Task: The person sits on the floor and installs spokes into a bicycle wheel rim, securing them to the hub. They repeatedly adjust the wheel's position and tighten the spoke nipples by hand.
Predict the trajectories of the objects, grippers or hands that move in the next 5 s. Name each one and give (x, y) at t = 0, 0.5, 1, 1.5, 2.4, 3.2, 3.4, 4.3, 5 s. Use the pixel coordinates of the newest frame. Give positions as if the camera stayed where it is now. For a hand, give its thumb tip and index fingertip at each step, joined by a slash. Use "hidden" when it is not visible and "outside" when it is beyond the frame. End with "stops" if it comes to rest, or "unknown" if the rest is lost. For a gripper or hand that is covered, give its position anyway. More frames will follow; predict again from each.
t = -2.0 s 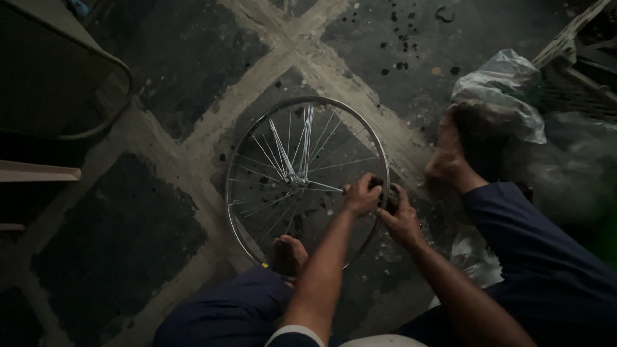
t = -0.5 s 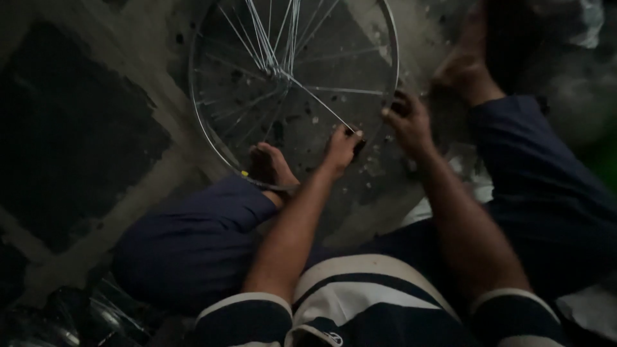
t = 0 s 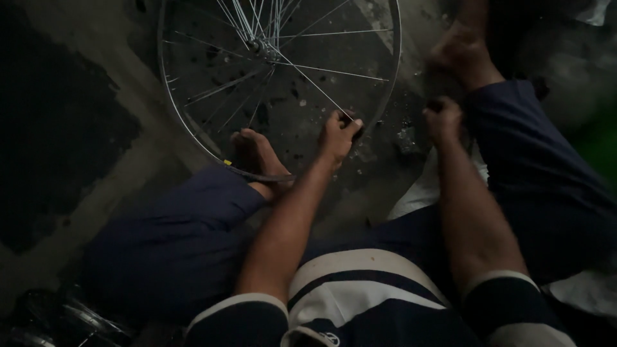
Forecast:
bicycle wheel with spokes: (278, 58) (276, 57) (278, 60) (289, 59) (295, 69) (283, 70) (279, 72) (277, 65) (273, 65)
left hand: (359, 123)/(352, 115) (364, 150)/(360, 142) (360, 136)/(357, 131) (372, 130)/(368, 122) (382, 135)/(379, 132) (358, 128)/(355, 127) (357, 128)/(353, 126) (353, 129)/(353, 120) (361, 131)/(365, 120)
right hand: (426, 110)/(433, 100) (415, 121)/(416, 113) (413, 118)/(414, 110) (424, 113)/(430, 98) (388, 130)/(384, 123) (405, 140)/(414, 128) (406, 146)/(409, 130) (397, 122)/(396, 113) (369, 135)/(372, 125)

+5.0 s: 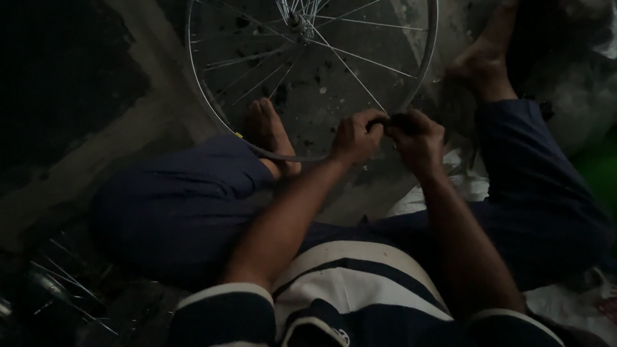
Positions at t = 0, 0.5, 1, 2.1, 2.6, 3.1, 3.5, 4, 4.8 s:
bicycle wheel with spokes: (309, 39) (310, 36) (306, 43) (314, 33) (326, 45) (330, 48) (328, 55) (332, 54) (322, 62)
left hand: (380, 123)/(386, 114) (390, 109)/(388, 107) (397, 112)/(394, 113) (399, 104)/(402, 103) (404, 112)/(396, 100) (408, 114)/(399, 100) (397, 117)/(388, 105) (406, 114)/(396, 104) (399, 118)/(395, 112)
right hand: (390, 128)/(394, 118) (398, 132)/(399, 122) (401, 130)/(413, 121) (412, 122)/(413, 114) (414, 124)/(418, 117) (416, 130)/(421, 120) (414, 132)/(419, 123) (414, 134)/(421, 124) (393, 139)/(427, 114)

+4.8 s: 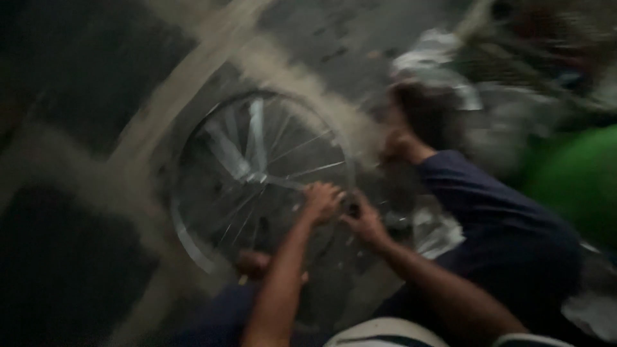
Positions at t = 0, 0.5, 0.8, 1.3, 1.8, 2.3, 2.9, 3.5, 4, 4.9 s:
bicycle wheel with spokes: (262, 188) (263, 165) (262, 169) (238, 165) (252, 160) (255, 165) (254, 165) (255, 172) (262, 178) (254, 179)
left hand: (341, 197)/(338, 193) (346, 175)/(343, 166) (299, 177)/(294, 172) (236, 201)/(232, 196) (294, 180)/(284, 178) (295, 183)/(292, 188) (237, 172)/(240, 167) (229, 196)/(231, 193) (308, 216)/(311, 217) (332, 211)/(328, 211)
right hand: (341, 215)/(354, 186) (337, 205)/(344, 175) (339, 197)/(346, 174) (317, 195)/(325, 176) (334, 179)/(341, 164) (322, 215)/(317, 190) (325, 239)/(308, 213) (323, 242)/(304, 215) (331, 239)/(312, 214) (371, 177)/(373, 169)

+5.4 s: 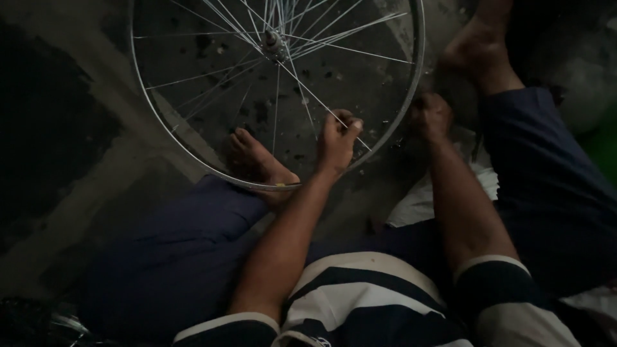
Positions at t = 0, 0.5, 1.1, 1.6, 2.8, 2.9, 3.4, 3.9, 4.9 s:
left hand: (358, 123)/(349, 112) (356, 119)/(352, 105) (358, 121)/(354, 109) (356, 122)/(353, 111) (379, 128)/(383, 118) (378, 128)/(382, 121) (369, 122)/(371, 117) stops
right hand: (415, 107)/(417, 96) (418, 95)/(418, 89) (420, 118)/(419, 108) (428, 111)/(432, 103) (384, 121)/(396, 109) (383, 122)/(393, 114) (398, 133)/(398, 129) (418, 107)/(419, 99) (375, 123)/(386, 118)

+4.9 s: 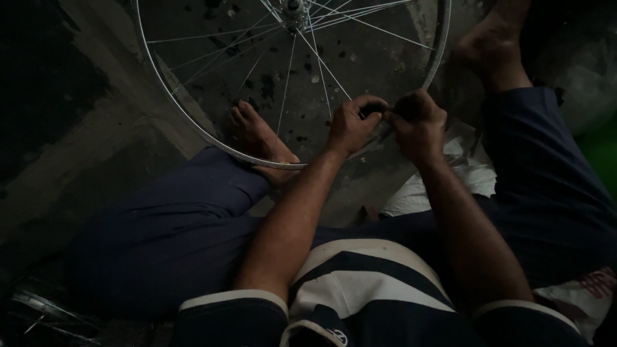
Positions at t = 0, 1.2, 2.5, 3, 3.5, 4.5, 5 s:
bicycle wheel with spokes: (292, 29) (283, 36) (277, 37) (276, 37) (280, 27) (323, 13) (321, 20)
left hand: (379, 112)/(384, 105) (392, 96)/(390, 95) (391, 82)/(394, 89) (392, 84)/(395, 92) (396, 77)/(390, 64) (430, 76)/(430, 49) (434, 71)/(437, 51)
right hand: (387, 113)/(399, 108) (417, 113)/(425, 102) (409, 97)/(422, 87) (409, 98)/(423, 86) (411, 94)/(413, 83) (428, 103)/(434, 85) (422, 119)/(435, 78)

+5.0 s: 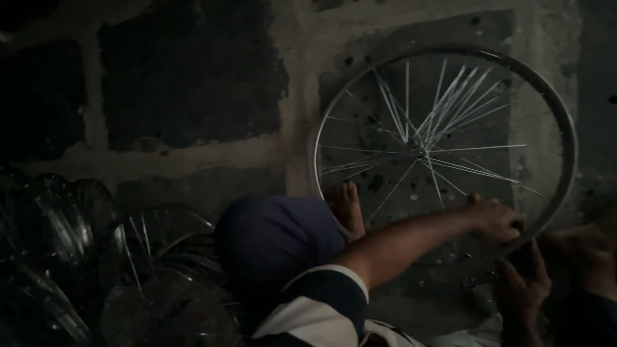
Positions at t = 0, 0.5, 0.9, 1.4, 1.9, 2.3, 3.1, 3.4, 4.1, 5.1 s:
bicycle wheel with spokes: (442, 156) (419, 147) (417, 147) (425, 155) (419, 167) (417, 168) (422, 168) (423, 167) (414, 176) (419, 174)
left hand: (519, 233)/(524, 220) (494, 226)/(492, 213) (497, 219)/(499, 208) (449, 111)/(456, 120) (353, 79)/(346, 77) (349, 86)/(343, 82) (346, 86)/(345, 76) (347, 86)/(344, 77) (361, 81)/(366, 71) (370, 76)/(374, 62)
right hand: (504, 258)/(525, 232) (475, 251)/(505, 226) (475, 247)/(507, 224) (469, 254)/(499, 239) (455, 275)/(494, 262) (453, 272)/(492, 259) (459, 275)/(495, 257) (458, 273)/(496, 256) (452, 276)/(480, 254) (449, 273)/(480, 255)

